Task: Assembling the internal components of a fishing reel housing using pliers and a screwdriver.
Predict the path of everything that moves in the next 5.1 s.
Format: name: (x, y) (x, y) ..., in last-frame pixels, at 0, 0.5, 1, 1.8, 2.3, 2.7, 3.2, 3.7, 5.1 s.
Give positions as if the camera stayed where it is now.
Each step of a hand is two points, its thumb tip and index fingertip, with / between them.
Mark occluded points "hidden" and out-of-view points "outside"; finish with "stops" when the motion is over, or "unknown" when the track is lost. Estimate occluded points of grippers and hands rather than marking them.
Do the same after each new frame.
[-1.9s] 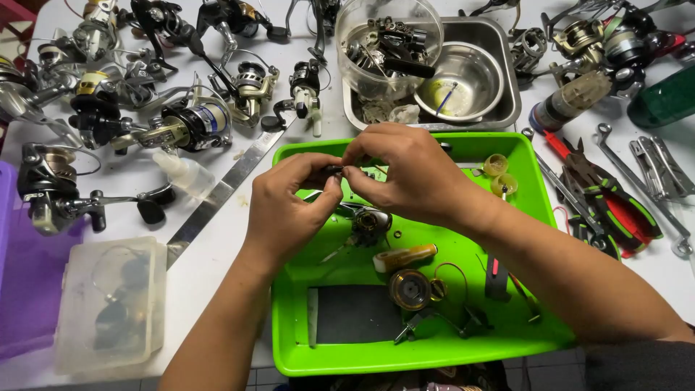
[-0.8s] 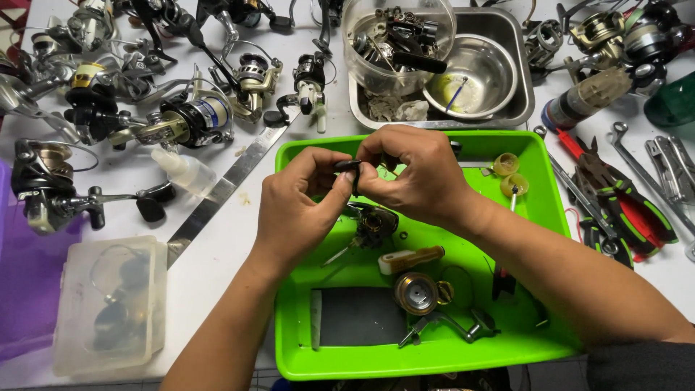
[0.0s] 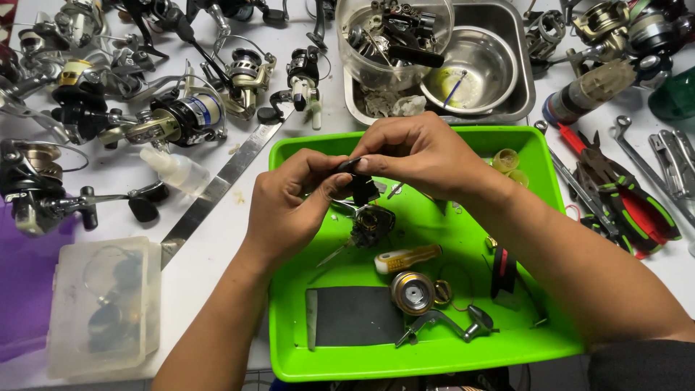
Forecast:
black screwdriver bit holder: (361, 182) (362, 188) (358, 178) (358, 182) (355, 186) (352, 188) (350, 190) (326, 151) (314, 153)
small screwdriver bit: hidden hidden hidden hidden hidden hidden hidden (425, 92) (465, 146)
left hand: (344, 173)/(344, 161) (345, 180)/(345, 166) (344, 173)/(340, 161) (340, 175)/(338, 166) (342, 176)/(342, 166) (341, 177)/(343, 167) (340, 181)/(342, 169) (306, 149)/(312, 137) (271, 153)/(288, 117)
right hand: (357, 166)/(355, 164) (358, 172)/(353, 172) (354, 165)/(354, 161) (356, 166)/(356, 163) (356, 169)/(361, 169) (354, 169)/(363, 172) (353, 172)/(364, 172) (431, 92)/(435, 87) (473, 159)/(456, 115)

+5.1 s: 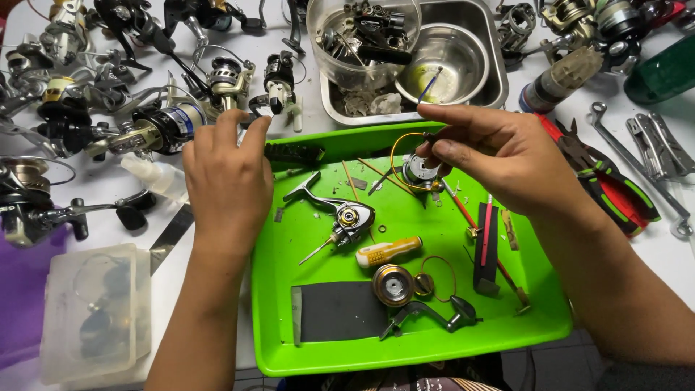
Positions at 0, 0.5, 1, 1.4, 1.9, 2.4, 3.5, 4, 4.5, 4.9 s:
small screwdriver bit: (432, 139) (450, 141) (457, 139) (454, 139) (406, 165) hidden hidden hidden hidden hidden
silver and black reel housing with shaft: (349, 216) (352, 216) (356, 214) (354, 185) (379, 180) (366, 183) (366, 184) (365, 187) (365, 186) (364, 180)
left hand: (250, 157)/(264, 120) (369, 222)/(333, 188) (367, 236)/(350, 197) (367, 193)/(358, 160) (404, 187)/(397, 174) (395, 192)/(398, 172) (398, 194)/(392, 178) (395, 195)/(392, 177) (398, 190)/(393, 171) (389, 181)/(392, 165)
right hand: (440, 151)/(422, 110) (449, 154)/(449, 137) (451, 152)/(453, 132) (451, 158)/(459, 130) (424, 172)/(426, 148) (405, 184)/(405, 164) (398, 189)/(401, 170) (396, 188)/(398, 169) (395, 178)/(394, 167) (397, 170)/(395, 160)

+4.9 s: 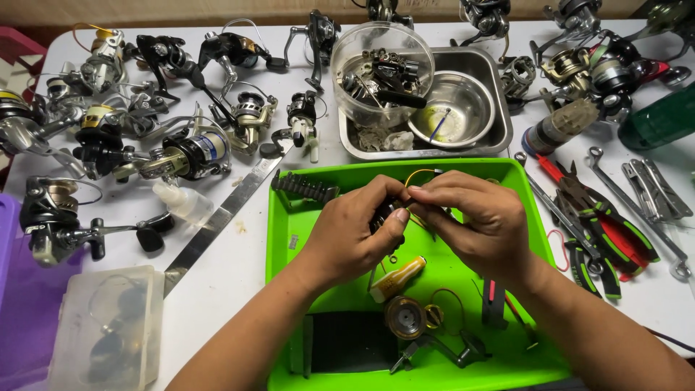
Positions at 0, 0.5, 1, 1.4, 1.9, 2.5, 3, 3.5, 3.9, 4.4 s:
black and green cutting pliers: (587, 206) (587, 206) (587, 206) (587, 206) (587, 206) (587, 206) (594, 209) (593, 211) (596, 212) (606, 181)
left hand: (405, 217)/(408, 202) (407, 212)/(408, 201) (410, 213)/(412, 197) (409, 209)/(415, 190) (408, 205)/(416, 198) (402, 207)/(406, 204) (396, 200)/(399, 202) stops
right hand: (413, 207)/(412, 198) (414, 204)/(412, 196) (416, 204)/(411, 198) (417, 204)/(412, 202) (415, 203)/(410, 200) (460, 187)/(454, 164) (613, 239)/(619, 215) (604, 244)/(602, 226) (599, 236)/(611, 229) (572, 216)/(601, 150)

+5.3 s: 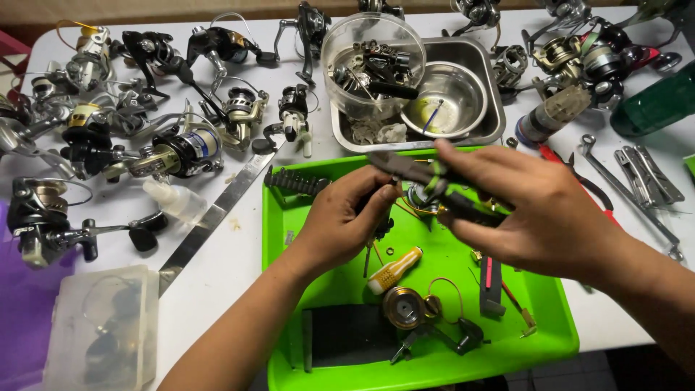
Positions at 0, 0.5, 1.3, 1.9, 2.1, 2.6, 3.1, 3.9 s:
silver and black reel housing with shaft: (379, 219) (378, 220) (377, 236) (374, 230) (373, 229) (372, 229) (373, 233) (370, 235)
black and green cutting pliers: (437, 182) (426, 189) (419, 169) (424, 145) (422, 150) (422, 149) (425, 155) (421, 156)
left hand: (395, 190)/(405, 191) (390, 187)/(403, 183) (395, 204)/(398, 217) (386, 195)/(392, 207) (387, 194)/(390, 207) (387, 190)/(396, 209) (385, 193)/(399, 205) (386, 197)/(390, 212)
right hand: (451, 221)/(436, 141) (441, 220)/(429, 152) (399, 203)/(391, 174) (404, 187)/(403, 163) (402, 189)/(401, 167) (397, 188)/(399, 167) (399, 189)/(398, 165) (401, 191)/(392, 161)

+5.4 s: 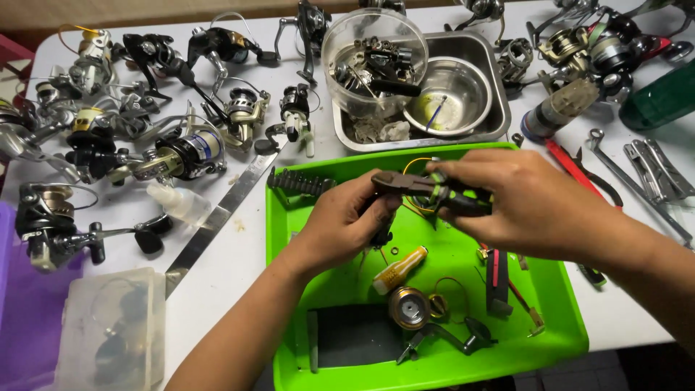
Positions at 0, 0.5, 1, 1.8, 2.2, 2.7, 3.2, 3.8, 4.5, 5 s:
small screwdriver bit: hidden hidden hidden (403, 189) hidden hidden hidden (399, 171) (407, 182) (409, 200)
silver and black reel housing with shaft: (381, 228) (375, 230) (372, 232) (372, 229) (373, 230) (371, 232) (372, 207) (370, 197) (387, 207) (387, 211)
black and green cutting pliers: (434, 191) (466, 135) (412, 168) (430, 153) (418, 176) (410, 182) (418, 164) (440, 144) (448, 153) (453, 181)
left hand: (395, 201)/(402, 196) (386, 194)/(390, 204) (382, 197)/(391, 210) (383, 195)/(393, 210) (383, 197)/(388, 213) (381, 191)/(396, 208) (398, 227)/(384, 196) (388, 198)/(394, 177) (398, 222)/(398, 199) (403, 220)/(395, 204)
right hand: (445, 219)/(428, 165) (439, 176)/(440, 149) (391, 197)/(381, 175) (410, 184)/(407, 167) (398, 198)/(389, 179) (392, 202)/(385, 180) (395, 185)/(389, 166) (411, 163)/(415, 153) (417, 174)/(419, 157) (422, 194)/(424, 179)

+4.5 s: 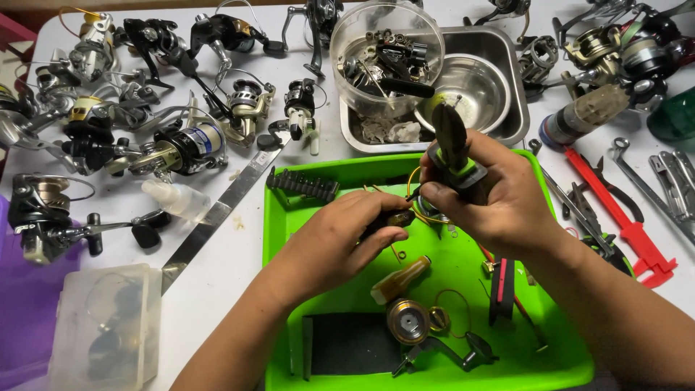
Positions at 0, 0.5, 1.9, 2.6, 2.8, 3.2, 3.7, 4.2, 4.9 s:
small screwdriver bit: (414, 194) (414, 214) (416, 210) (418, 211) (420, 210) (418, 209) (415, 205) (414, 211) (423, 216)
black and green cutting pliers: (459, 166) (463, 196) (449, 214) (508, 177) (486, 220) (491, 222) (524, 210) (501, 209) (487, 196)
left hand: (402, 237)/(402, 212) (407, 234)/(400, 216) (409, 226)/(409, 213) (409, 223)/(405, 215) (412, 222)/(406, 216) (409, 221)/(404, 215) (404, 218)/(398, 211) (403, 221)/(397, 216) (418, 233)/(404, 217)
right hand: (424, 187)/(427, 169) (429, 208)/(432, 192) (417, 218)/(429, 197) (469, 203)/(475, 162) (457, 251)/(462, 214) (462, 247)/(472, 209) (483, 234)/(491, 194) (465, 236)/(469, 205) (439, 216)/(447, 190)

